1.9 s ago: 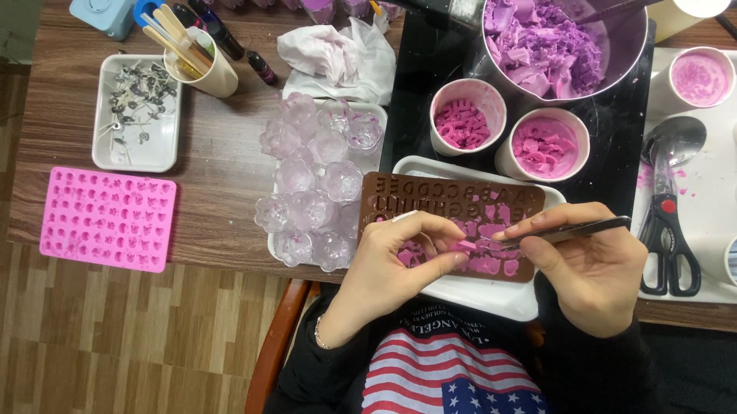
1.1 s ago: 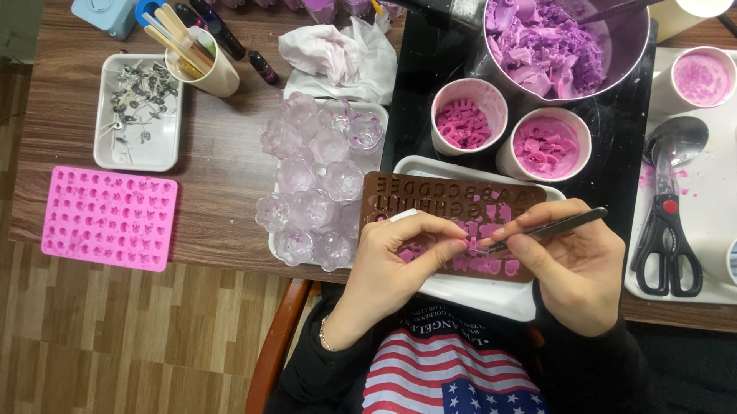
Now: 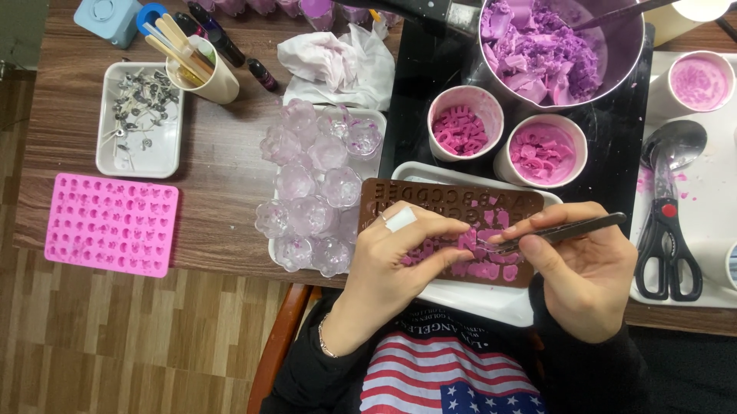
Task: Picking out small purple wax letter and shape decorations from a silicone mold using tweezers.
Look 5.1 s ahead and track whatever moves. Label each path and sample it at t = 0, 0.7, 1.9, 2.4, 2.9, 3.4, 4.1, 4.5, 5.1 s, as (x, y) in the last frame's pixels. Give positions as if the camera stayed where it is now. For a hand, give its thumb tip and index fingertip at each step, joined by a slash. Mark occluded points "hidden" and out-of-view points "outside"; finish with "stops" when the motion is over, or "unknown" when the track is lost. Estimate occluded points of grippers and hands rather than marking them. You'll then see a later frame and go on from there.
metal tweezers: (553, 233) (559, 235) (555, 218) (551, 221) (519, 236) (514, 242) (501, 274) (495, 275) (495, 275)
brown silicone alphabet mold: (450, 232) (450, 232) (450, 232) (450, 232) (458, 228) (462, 234) (479, 241) stops
small purple wax letter: (468, 240) (472, 248) (451, 139) (453, 130) hidden hidden hidden hidden hidden
left hand: (468, 257)/(461, 225) (471, 264)/(465, 234) (451, 155)/(450, 124) (447, 151)/(442, 119) (393, 222)/(363, 183) (401, 248)/(374, 207) (418, 260)/(405, 221) (419, 260)/(385, 223) (417, 259)/(378, 227)
right hand: (530, 238)/(538, 217) (532, 244)/(541, 219) (530, 225)/(538, 201) (527, 227)/(531, 204) (495, 249)/(495, 225) (494, 254)/(494, 232) (466, 271)/(478, 258) (461, 271)/(474, 258) (467, 269)/(478, 260)

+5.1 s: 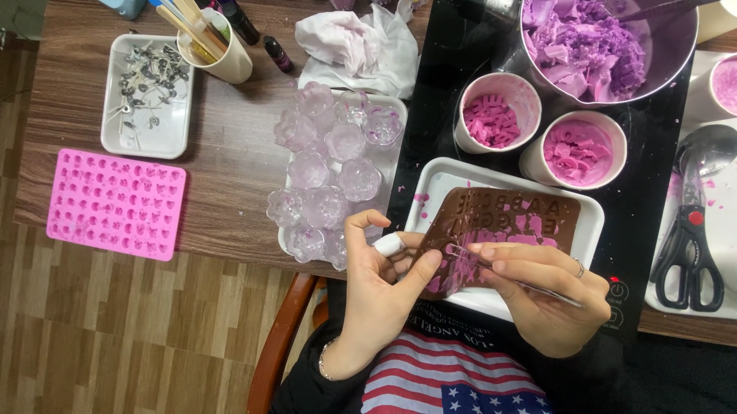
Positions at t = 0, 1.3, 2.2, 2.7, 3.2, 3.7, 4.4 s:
metal tweezers: (515, 276) (678, 215) (654, 207) (642, 203) (641, 190) (651, 189) (645, 195)
left hand: (433, 256)/(393, 221) (429, 251)/(402, 220) (435, 239)/(408, 206) (433, 239)/(407, 206) (436, 241)/(408, 206) (435, 240)/(409, 207) (435, 239)/(403, 203)
right hand: (485, 269)/(498, 261) (622, 195)/(647, 186) (606, 186)/(604, 177) (613, 173)/(608, 167) (616, 171)/(617, 167) (619, 167)/(626, 165) (623, 175)/(620, 171)

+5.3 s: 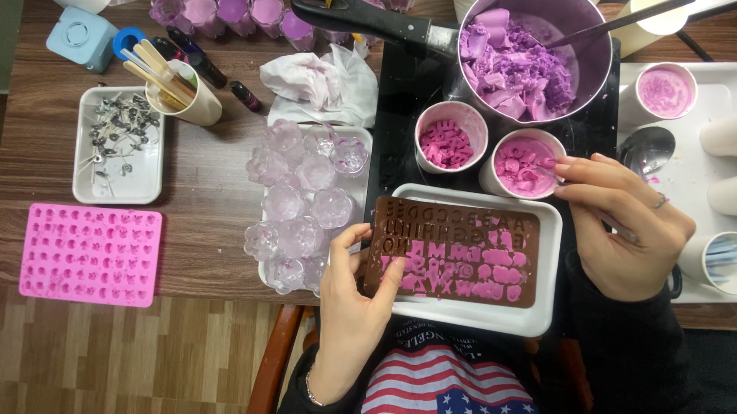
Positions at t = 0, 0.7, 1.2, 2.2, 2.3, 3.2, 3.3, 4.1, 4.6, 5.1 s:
metal tweezers: (585, 205) (508, 249) (508, 246) (479, 285) (479, 285) (488, 290) (488, 291) (511, 289) (522, 295) (550, 260)
brown silicone alphabet mold: (454, 252) (460, 254) (458, 256) (453, 260) (452, 259) (452, 255) (451, 254) (438, 252) stops
small purple wax letter: hidden (436, 261) (436, 261) (436, 261) (436, 261) (439, 266) (438, 258) (459, 258) (460, 272) (451, 271)
left hand: (401, 261)/(367, 227) (398, 261)/(372, 225) (419, 270)/(402, 232) (421, 267)/(387, 221) (423, 268)/(385, 221) (420, 265)/(378, 216) (415, 260)/(373, 216) (432, 259)/(431, 243) (463, 284)/(455, 261) (453, 279)/(449, 253)
right hand: (568, 184)/(563, 185) (484, 255)/(489, 239) (485, 252)/(488, 235) (452, 281)/(447, 255) (450, 281)/(445, 255) (455, 284)/(448, 263) (456, 282)/(450, 262) (468, 268)/(470, 255) (473, 271)/(477, 256) (573, 242)/(519, 249)

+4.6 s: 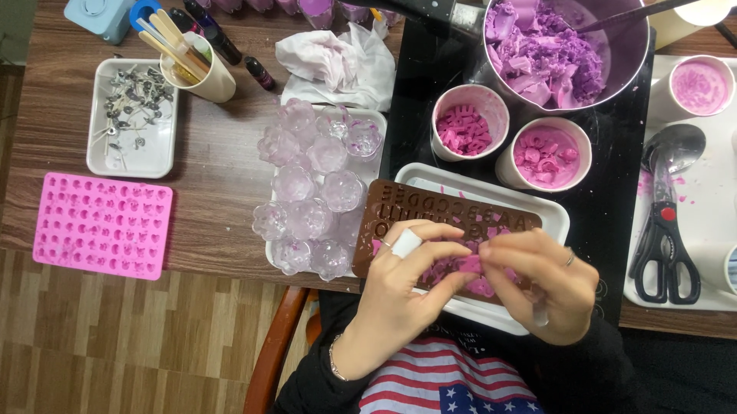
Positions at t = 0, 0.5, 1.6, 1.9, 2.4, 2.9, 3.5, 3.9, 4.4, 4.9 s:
metal tweezers: (532, 292) (563, 258) (533, 254) (530, 259) (532, 261) (532, 262) (539, 265) stops
small purple wax letter: (470, 263) (461, 261) (454, 268) (459, 273) (463, 275) stops
left hand: (471, 277)/(464, 254) (462, 272)/(458, 246) (454, 275)/(456, 250) (457, 283)/(465, 257) (461, 286)/(469, 257) (461, 290)/(465, 263) (460, 288)/(465, 262) (460, 290)/(468, 264) (460, 286)/(466, 261) (459, 283)/(465, 258)
right hand: (482, 265)/(487, 250) (589, 241)/(531, 245) (549, 238)/(526, 240) (542, 242)/(521, 242) (547, 244)/(521, 237) (546, 246)/(520, 239) (552, 251)/(533, 243) (545, 250)/(525, 243) (547, 256)/(534, 246) (549, 252)/(535, 245)

